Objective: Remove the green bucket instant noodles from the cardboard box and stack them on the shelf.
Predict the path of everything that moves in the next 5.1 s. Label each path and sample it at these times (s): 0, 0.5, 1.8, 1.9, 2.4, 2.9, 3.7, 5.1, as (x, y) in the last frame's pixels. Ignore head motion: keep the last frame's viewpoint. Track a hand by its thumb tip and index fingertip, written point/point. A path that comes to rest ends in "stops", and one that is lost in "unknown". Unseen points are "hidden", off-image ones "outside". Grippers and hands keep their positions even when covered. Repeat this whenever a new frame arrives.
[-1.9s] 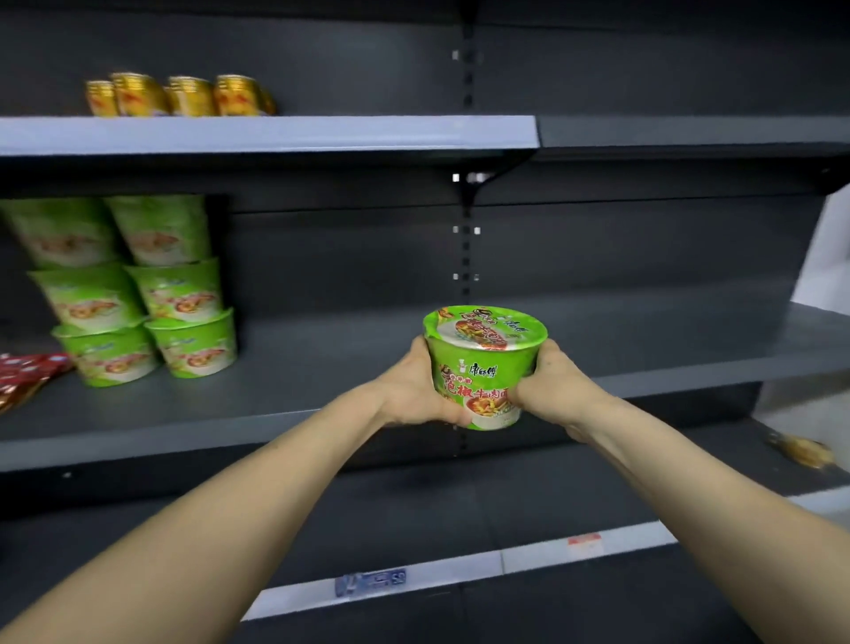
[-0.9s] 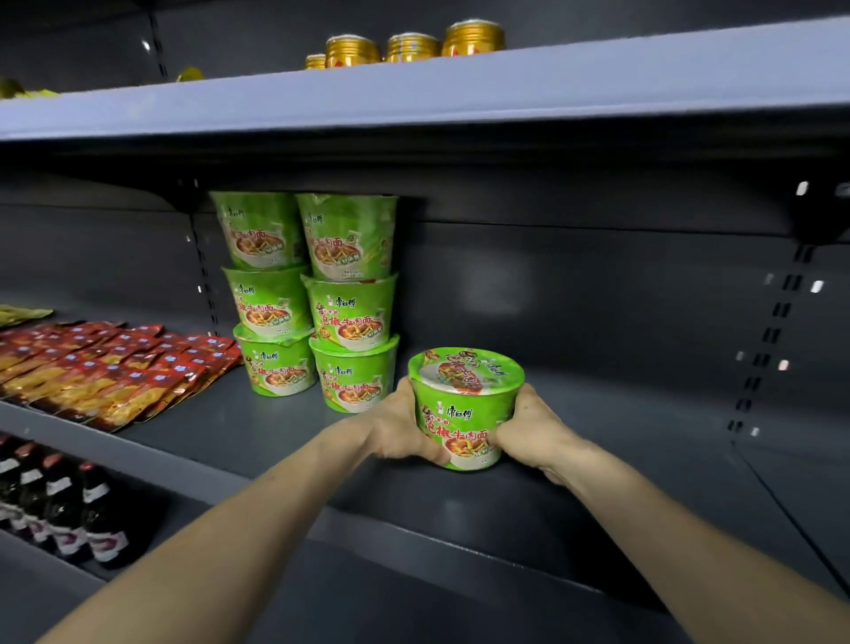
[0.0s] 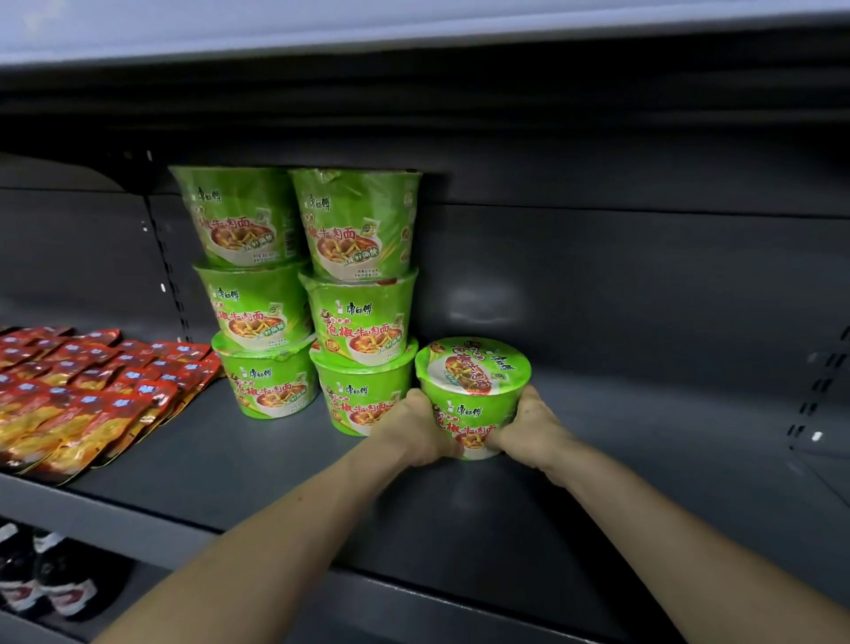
left hand: (466, 449)/(424, 403) (460, 437)/(427, 408) outside outside unknown
right hand: (485, 441)/(502, 395) (475, 438)/(499, 398) outside unknown

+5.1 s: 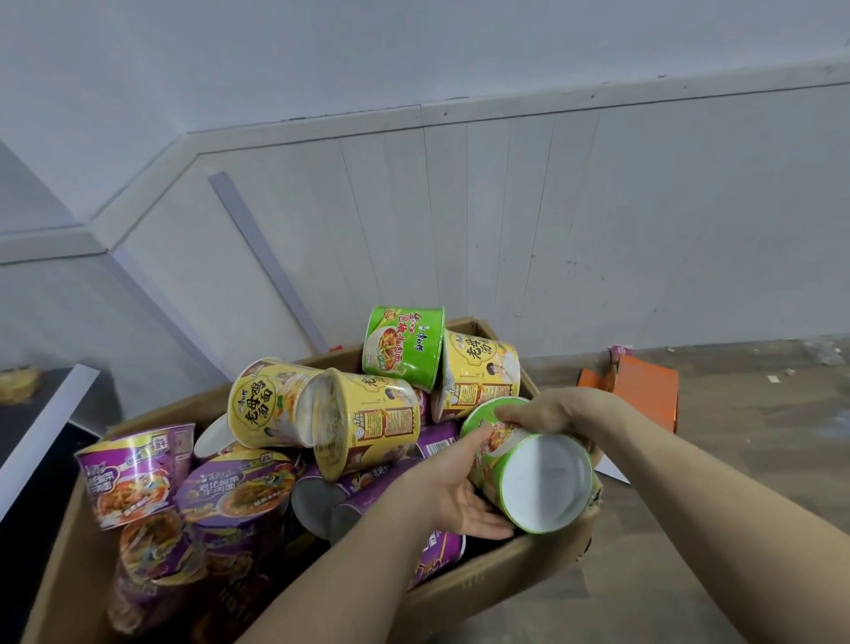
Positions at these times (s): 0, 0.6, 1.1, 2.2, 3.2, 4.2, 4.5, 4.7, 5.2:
green instant noodle bucket: (526, 465) (488, 402) (333, 355) hidden hidden hidden hidden hidden hidden
left hand: (504, 422)/(501, 499) (480, 379)/(481, 422) (355, 418)/(284, 351) unknown
right hand: (509, 404)/(525, 435) (478, 369)/(504, 404) (377, 386)/(359, 352) unknown

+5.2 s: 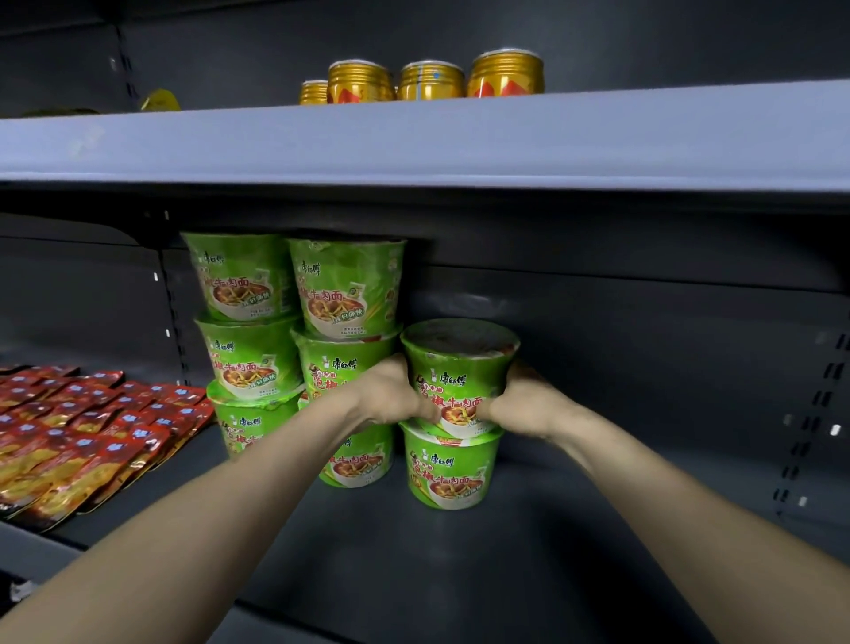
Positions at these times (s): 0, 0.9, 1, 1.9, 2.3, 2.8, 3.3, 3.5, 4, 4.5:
left hand: (443, 418)/(426, 379) (452, 451)/(412, 390) (451, 450)/(411, 391) (541, 568)/(526, 516) outside unknown
right hand: (473, 409)/(482, 387) (458, 454)/(478, 414) (458, 451)/(479, 413) (600, 590)/(612, 583) outside unknown

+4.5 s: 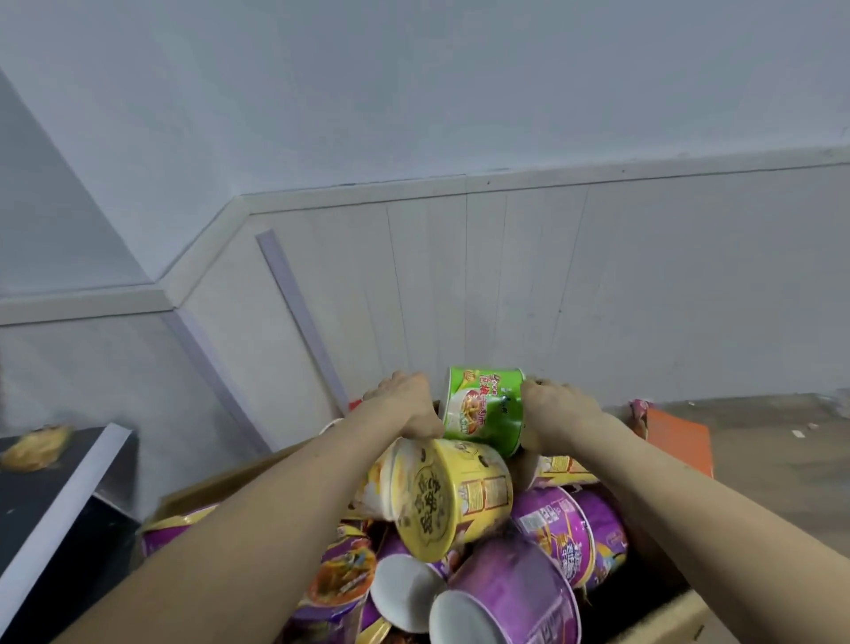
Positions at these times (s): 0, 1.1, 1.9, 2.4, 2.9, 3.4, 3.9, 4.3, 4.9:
green instant noodle bucket: (483, 408) (462, 392) (372, 364) (208, 438) outside hidden hidden hidden hidden
left hand: (441, 435)/(419, 392) (458, 356)/(447, 393) (365, 405)/(354, 388) (223, 491)/(173, 426) outside unknown
right hand: (525, 426)/(527, 393) (485, 360)/(497, 382) (408, 399)/(390, 381) (254, 469)/(243, 372) outside unknown

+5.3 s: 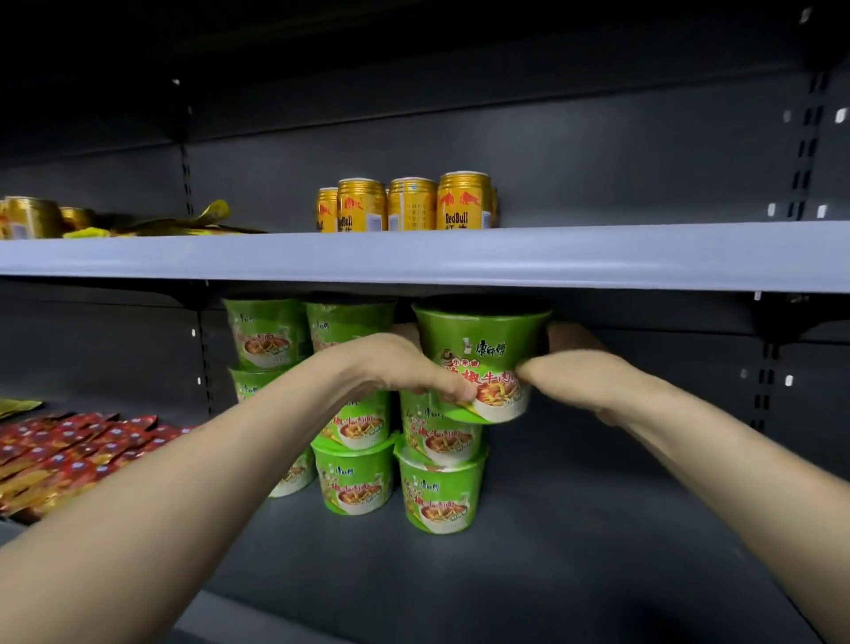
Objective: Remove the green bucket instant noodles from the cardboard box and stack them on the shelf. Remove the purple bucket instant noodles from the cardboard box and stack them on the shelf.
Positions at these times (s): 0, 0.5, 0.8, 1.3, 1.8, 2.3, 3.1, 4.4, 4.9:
green instant noodle bucket: (482, 361) (447, 347) (441, 346) (442, 346) (441, 346) (441, 346) (441, 346) (441, 346) hidden
left hand: (473, 397)/(459, 383) (450, 376)/(429, 369) (446, 372)/(423, 354) (430, 392)/(405, 369) (454, 435)/(420, 424) (406, 488)/(405, 465) (409, 473)/(400, 469) outside unknown
right hand: (517, 368)/(516, 366) (464, 353)/(468, 340) (452, 356)/(459, 340) (445, 390)/(463, 370) (441, 422)/(465, 402) (479, 538)/(473, 506) (447, 494)/(448, 490) outside unknown

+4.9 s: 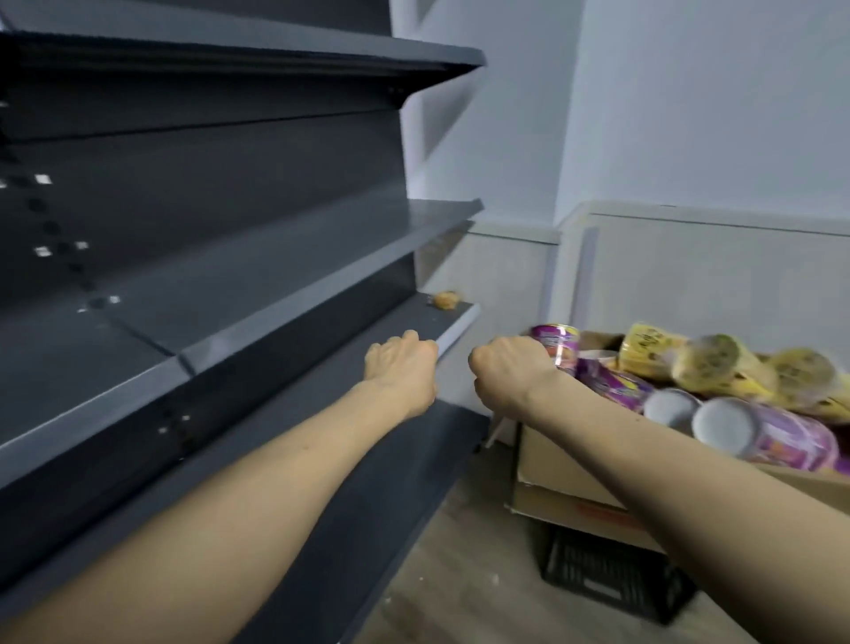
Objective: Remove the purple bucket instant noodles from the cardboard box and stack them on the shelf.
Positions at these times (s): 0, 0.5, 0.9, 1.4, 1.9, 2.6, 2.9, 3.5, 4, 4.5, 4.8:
purple instant noodle bucket: (616, 388) (616, 388) (616, 388) (616, 388) (622, 383) (620, 383) (619, 366) (568, 333) (448, 301) (248, 323) (104, 344)
left hand: (426, 373)/(427, 351) (574, 367)/(573, 345) (583, 360)/(584, 345) (605, 373)/(586, 370) (613, 403)/(589, 381) (622, 394)/(599, 371) (609, 379)/(595, 358) (554, 348)/(535, 326) (438, 321)/(417, 306) (227, 353)/(205, 334) (58, 385)/(37, 372)
right hand: (482, 362)/(479, 358) (623, 358)/(619, 364) (653, 360)/(653, 365) (651, 376)/(650, 371) (628, 400)/(637, 394) (640, 398)/(640, 390) (661, 368)/(644, 366) (598, 328)/(596, 331) (473, 301)/(471, 284) (278, 317)/(274, 294) (147, 322)/(147, 302)

